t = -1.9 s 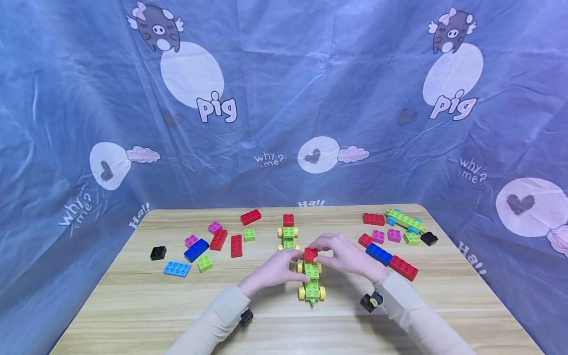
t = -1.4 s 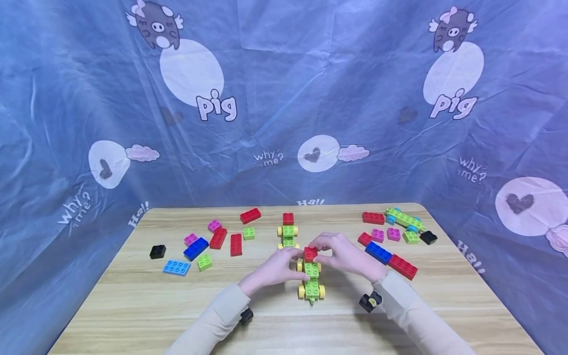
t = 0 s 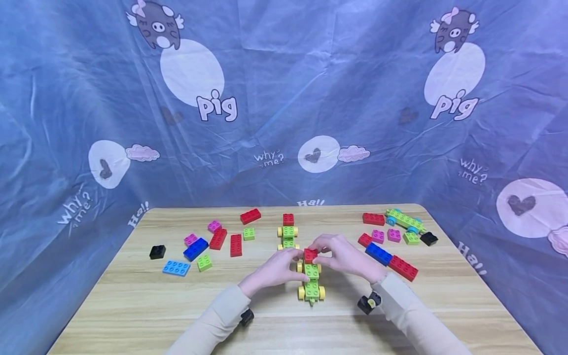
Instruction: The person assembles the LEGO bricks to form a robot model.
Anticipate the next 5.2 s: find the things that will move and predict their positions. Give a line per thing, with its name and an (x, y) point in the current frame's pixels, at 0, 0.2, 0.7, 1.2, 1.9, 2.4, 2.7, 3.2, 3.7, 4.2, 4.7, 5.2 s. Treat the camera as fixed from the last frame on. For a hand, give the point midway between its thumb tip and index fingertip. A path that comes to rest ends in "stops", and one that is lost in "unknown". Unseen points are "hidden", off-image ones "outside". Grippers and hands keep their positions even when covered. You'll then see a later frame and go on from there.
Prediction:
small red square brick: (311, 255) (310, 254) (310, 254) (311, 255) (311, 255) (310, 255) (310, 255) (311, 255) (311, 255) (312, 255) (314, 254) (321, 251)
right hand: (315, 260) (315, 259) (315, 259) (319, 258) (319, 258) (319, 259) (320, 259) (320, 258) (320, 258) (321, 258) (324, 256) (332, 255)

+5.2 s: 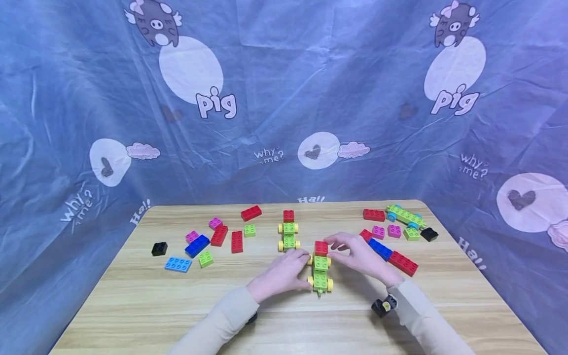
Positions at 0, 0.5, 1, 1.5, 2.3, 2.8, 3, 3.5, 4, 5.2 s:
small red square brick: (321, 248) (326, 243) (329, 236) (332, 231) (336, 226) (339, 222) (339, 221) (339, 216) stops
green brick car with yellow wheels: (320, 274) (325, 267) (329, 260) (332, 254) (336, 250) (339, 244) (339, 243) (339, 239) stops
long red brick: (404, 263) (404, 263) (404, 263) (401, 262) (405, 266) (407, 270) (405, 272) (398, 277) (383, 277) (363, 276)
left hand: (318, 276) (322, 271) (326, 267) (329, 265) (332, 261) (336, 254) (337, 251) (338, 243) (334, 238) (270, 261)
right hand: (332, 251) (352, 246) (383, 244) (407, 260) (414, 269) (423, 277) (422, 278) (412, 282) (399, 280) (376, 278)

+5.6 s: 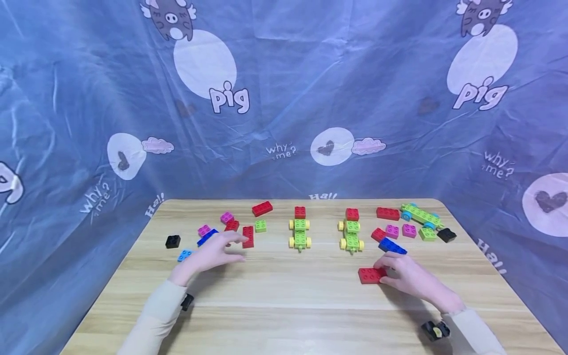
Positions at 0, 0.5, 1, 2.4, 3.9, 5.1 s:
long red brick: (373, 275) (372, 275) (372, 275) (369, 274) (355, 274) (343, 274)
light blue flat brick: (186, 255) (186, 255) (190, 257) (206, 275) (259, 271) (274, 274)
left hand: (250, 251) (205, 242) (194, 255) (205, 282) (260, 275) (270, 278)
right hand: (384, 278) (384, 278) (384, 277) (381, 277) (364, 277) (351, 278)

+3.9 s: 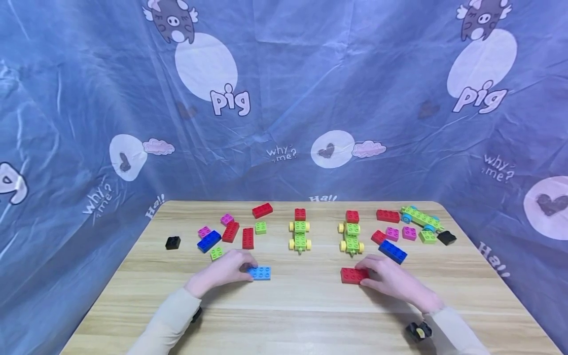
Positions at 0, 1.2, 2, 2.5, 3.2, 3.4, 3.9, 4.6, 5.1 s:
long red brick: (355, 276) (343, 276) (335, 274) (328, 271) (323, 270) stops
light blue flat brick: (259, 273) (274, 276) (293, 277) (299, 276) (304, 275) stops
left hand: (260, 277) (270, 280) (290, 280) (296, 279) (302, 278) stops
right hand: (364, 280) (351, 280) (343, 277) (337, 275) (330, 275) (329, 275) (326, 275) stops

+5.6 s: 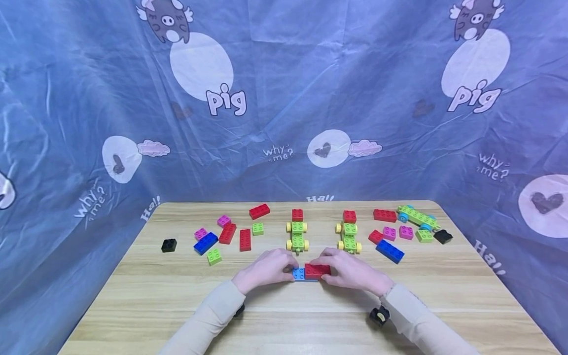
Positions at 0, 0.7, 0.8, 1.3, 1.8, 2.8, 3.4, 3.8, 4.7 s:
red rectangular flat brick: (245, 240) (245, 240) (245, 240) (245, 240) (245, 240) (245, 240) (245, 240) (247, 246) (255, 255)
left hand: (302, 279) (302, 279) (302, 278) (302, 278) (302, 279) (299, 276) (257, 245) (256, 254) (263, 257)

